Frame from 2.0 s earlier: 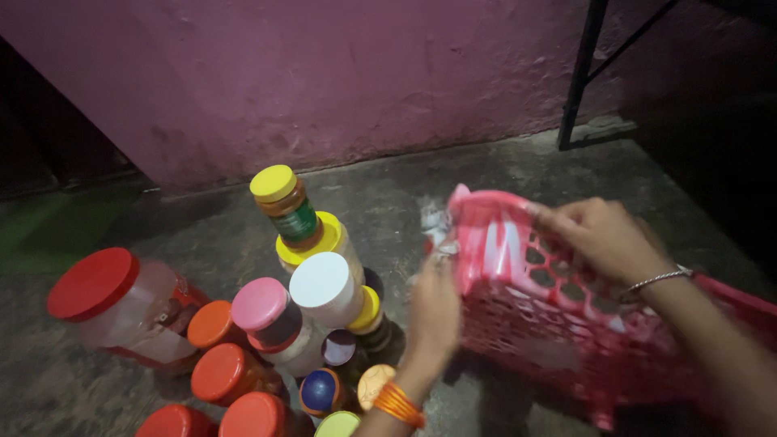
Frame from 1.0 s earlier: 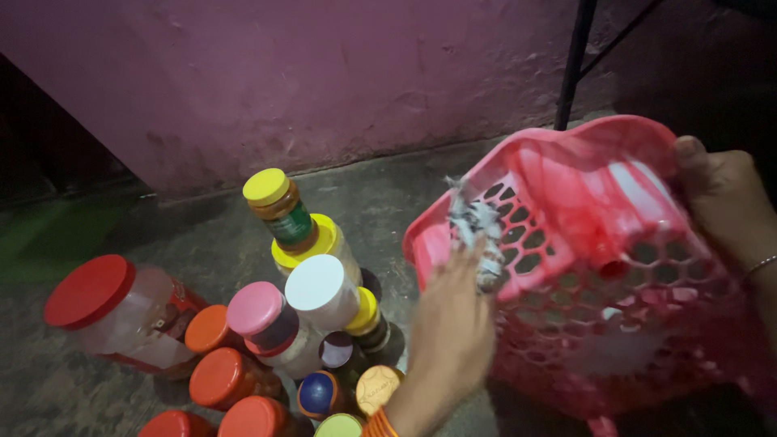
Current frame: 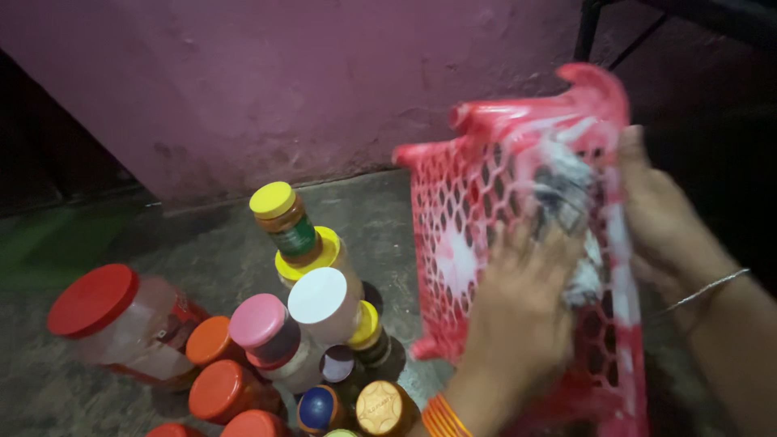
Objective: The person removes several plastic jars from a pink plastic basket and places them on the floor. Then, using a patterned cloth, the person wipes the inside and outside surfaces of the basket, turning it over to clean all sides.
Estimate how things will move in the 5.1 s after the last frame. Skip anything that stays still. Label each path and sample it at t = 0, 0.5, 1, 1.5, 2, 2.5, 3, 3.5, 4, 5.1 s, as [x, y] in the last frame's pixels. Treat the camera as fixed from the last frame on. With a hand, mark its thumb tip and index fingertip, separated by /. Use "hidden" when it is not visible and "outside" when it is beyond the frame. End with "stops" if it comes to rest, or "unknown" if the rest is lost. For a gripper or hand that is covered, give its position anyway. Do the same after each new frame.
pink plastic basket: [522, 249] [567, 215] [583, 236] [555, 287] [528, 322] [528, 322] [538, 329] [535, 333] [537, 326] [531, 335]
grey and white patterned cloth: [566, 212] [401, 262] [449, 297] [393, 301] [438, 384] [414, 346] [465, 402] [452, 383] [577, 401] outside
left hand: [555, 296]/[573, 223] [425, 286]/[416, 254] [413, 283]/[444, 293] [394, 308]/[412, 319] [478, 380]/[467, 368] [434, 376]/[429, 340] outside [418, 385]/[394, 359] [417, 385]/[400, 375] [484, 404]/[477, 417]
right hand: [632, 134]/[585, 175] [771, 98]/[686, 138] [564, 218]/[587, 178] [501, 352]/[485, 328] [471, 389]/[463, 365] outside/[518, 403] [479, 403]/[473, 374] [431, 432]/[432, 396] outside/[594, 409] [550, 427]/[534, 398]

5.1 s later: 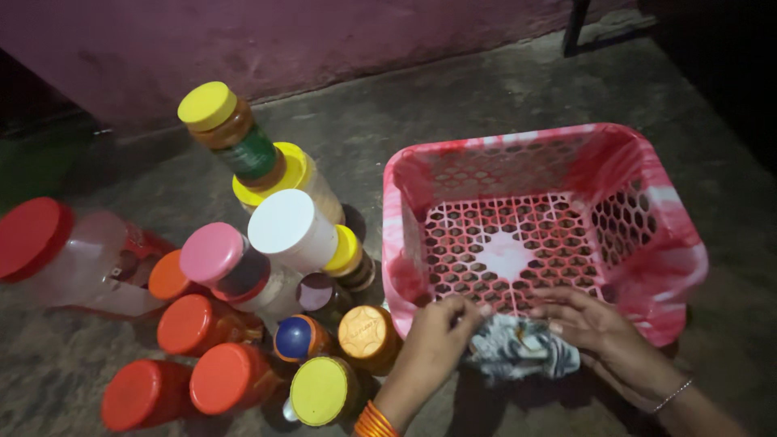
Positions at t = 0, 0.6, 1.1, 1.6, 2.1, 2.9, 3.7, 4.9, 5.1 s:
pink plastic basket: [534, 235] [534, 235] [534, 235] [538, 234] [535, 238] [540, 237] [546, 242] [515, 251] [516, 255]
grey and white patterned cloth: [520, 347] [509, 339] [541, 329] [577, 300] [508, 338] [582, 327] [513, 332] [718, 273] [686, 271]
left hand: [487, 310]/[478, 323] [500, 316]/[502, 338] [529, 336]/[515, 314] [508, 301]/[503, 287] [449, 363]/[458, 332] [431, 347]/[450, 306] [438, 351]/[456, 308] [502, 351]/[515, 337] [498, 358]/[513, 344]
right hand: [556, 326]/[538, 299] [540, 327]/[531, 304] [538, 323]/[533, 310] [612, 316]/[607, 288] [547, 383]/[550, 326] [617, 340]/[613, 316] [548, 359]/[540, 330] outside/[772, 215] [675, 306]/[677, 268]

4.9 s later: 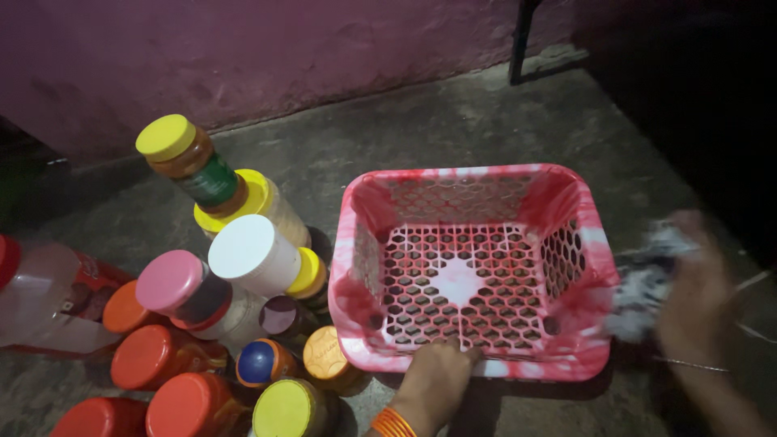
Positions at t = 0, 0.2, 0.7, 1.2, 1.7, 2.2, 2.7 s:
pink plastic basket: [471, 271] [472, 275] [476, 273] [475, 276] [485, 288] [487, 279] [475, 278]
grey and white patterned cloth: [643, 285] [618, 285] [616, 201] [577, 275] [598, 188] [506, 181] [354, 206]
left hand: [461, 372]/[472, 357] [458, 379]/[472, 363] [462, 380]/[479, 364] [467, 379]/[477, 369] [479, 367]/[467, 346] [366, 290]/[335, 255] [365, 290]/[330, 254]
right hand: [691, 257]/[682, 232] [610, 318]/[610, 282] [629, 217]/[621, 194] [574, 302]/[555, 280] [633, 190]/[615, 187] [477, 172]/[469, 171] [339, 230]/[329, 221]

